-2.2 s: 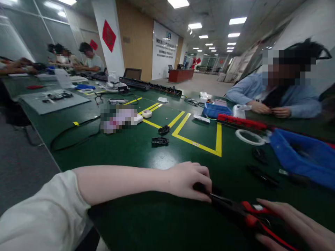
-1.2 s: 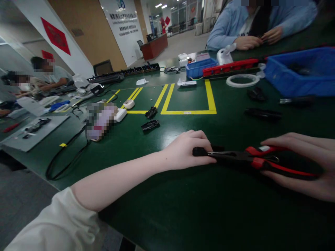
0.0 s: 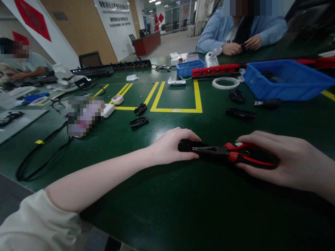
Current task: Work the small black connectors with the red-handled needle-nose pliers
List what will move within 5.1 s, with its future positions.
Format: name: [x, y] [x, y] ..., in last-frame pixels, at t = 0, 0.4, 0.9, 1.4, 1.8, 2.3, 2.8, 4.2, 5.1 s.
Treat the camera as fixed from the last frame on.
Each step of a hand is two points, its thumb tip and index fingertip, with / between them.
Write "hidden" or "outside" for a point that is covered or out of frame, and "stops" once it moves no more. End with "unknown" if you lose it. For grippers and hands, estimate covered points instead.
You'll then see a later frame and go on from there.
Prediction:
red-handled needle-nose pliers: [230, 152] [232, 152] [235, 149] [237, 146] [234, 147] [238, 143] [234, 149] [232, 151] [239, 154]
small black connector: [190, 146] [190, 146] [191, 147] [191, 147] [191, 148] [192, 147] [191, 146] [193, 152] [199, 159]
left hand: [198, 156]/[200, 143] [199, 155]/[202, 144] [198, 155]/[202, 144] [199, 155]/[200, 144] [198, 155]/[202, 146] [197, 154]/[196, 145] [198, 155]/[196, 150] [205, 169]/[197, 149] [186, 155]/[220, 143]
right hand: [242, 162]/[237, 142] [242, 162]/[237, 143] [244, 160]/[241, 141] [245, 158]/[243, 137] [244, 157]/[242, 134] [245, 150]/[249, 128] [244, 156]/[244, 134] [243, 157]/[240, 135] [247, 157]/[247, 134]

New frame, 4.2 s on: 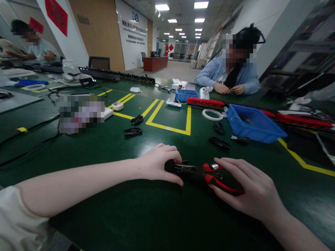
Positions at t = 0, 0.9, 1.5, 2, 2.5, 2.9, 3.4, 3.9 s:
red-handled needle-nose pliers: [206, 173] [211, 176] [213, 167] [212, 167] [211, 167] [212, 168] [210, 167] [212, 167]
small black connector: [175, 168] [179, 175] [181, 172] [177, 164] stops
left hand: [183, 186]/[179, 166] [169, 170]/[198, 164] [180, 181]/[193, 168] [178, 167]/[185, 162] [175, 164]/[185, 157] stops
right hand: [214, 180]/[213, 160] [217, 180]/[218, 161] [219, 174]/[221, 158] [219, 173]/[221, 158] [217, 175]/[218, 160] [218, 172]/[217, 160] [213, 175]/[212, 158] [214, 176]/[215, 163]

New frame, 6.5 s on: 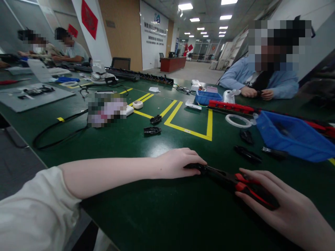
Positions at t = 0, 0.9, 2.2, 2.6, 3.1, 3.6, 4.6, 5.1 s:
red-handled needle-nose pliers: [238, 182] [240, 181] [239, 185] [240, 186] [240, 187] [242, 187] [240, 189] [240, 189]
small black connector: [196, 168] [200, 168] [198, 171] [199, 172] [197, 174] stops
left hand: [199, 173]/[207, 167] [198, 172]/[206, 167] [201, 177]/[210, 171] [202, 180]/[211, 170] [201, 186]/[212, 171] [204, 185]/[215, 171] [203, 190]/[210, 169] [206, 190]/[209, 172]
right hand: [242, 194]/[238, 172] [247, 188]/[244, 175] [242, 195]/[239, 178] [246, 195]/[240, 176] [247, 195]/[241, 179] [250, 194]/[245, 179] [248, 197]/[241, 180] [248, 197]/[241, 180]

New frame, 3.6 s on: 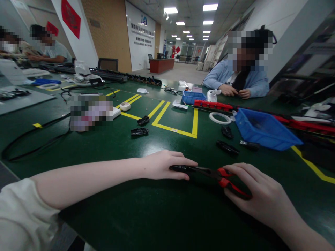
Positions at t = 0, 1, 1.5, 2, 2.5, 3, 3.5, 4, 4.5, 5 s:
left hand: [187, 180]/[197, 165] [187, 184]/[193, 164] [189, 184]/[192, 167] [189, 184]/[191, 168] [190, 183]/[188, 168] [191, 183]/[179, 171] [190, 187]/[182, 172] stops
right hand: [228, 183]/[223, 170] [226, 186]/[220, 171] [226, 186]/[220, 171] [226, 184]/[220, 170] [227, 183]/[220, 168] [226, 180]/[220, 167] [225, 184]/[218, 167] [225, 187]/[218, 170] [224, 186]/[218, 169] [224, 185]/[216, 163]

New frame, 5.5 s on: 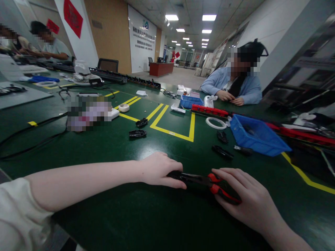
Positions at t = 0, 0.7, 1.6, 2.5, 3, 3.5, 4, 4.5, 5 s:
left hand: [185, 190]/[177, 176] [186, 190]/[176, 176] [184, 190]/[180, 174] [183, 190]/[179, 174] [184, 187]/[184, 172] [185, 189]/[182, 173] stops

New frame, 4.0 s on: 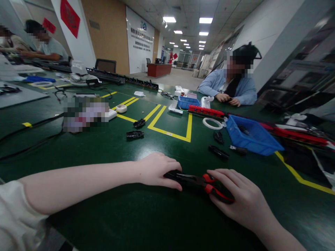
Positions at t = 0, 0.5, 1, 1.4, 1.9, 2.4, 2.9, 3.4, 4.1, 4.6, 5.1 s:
left hand: [182, 191]/[178, 174] [183, 189]/[179, 174] [182, 188]/[178, 174] [182, 189]/[178, 174] [182, 188]/[177, 175] [182, 188]/[178, 175] [181, 188]/[179, 177] [181, 189]/[180, 173] [177, 178]/[187, 168] [174, 173]/[189, 168] [174, 175]/[185, 176]

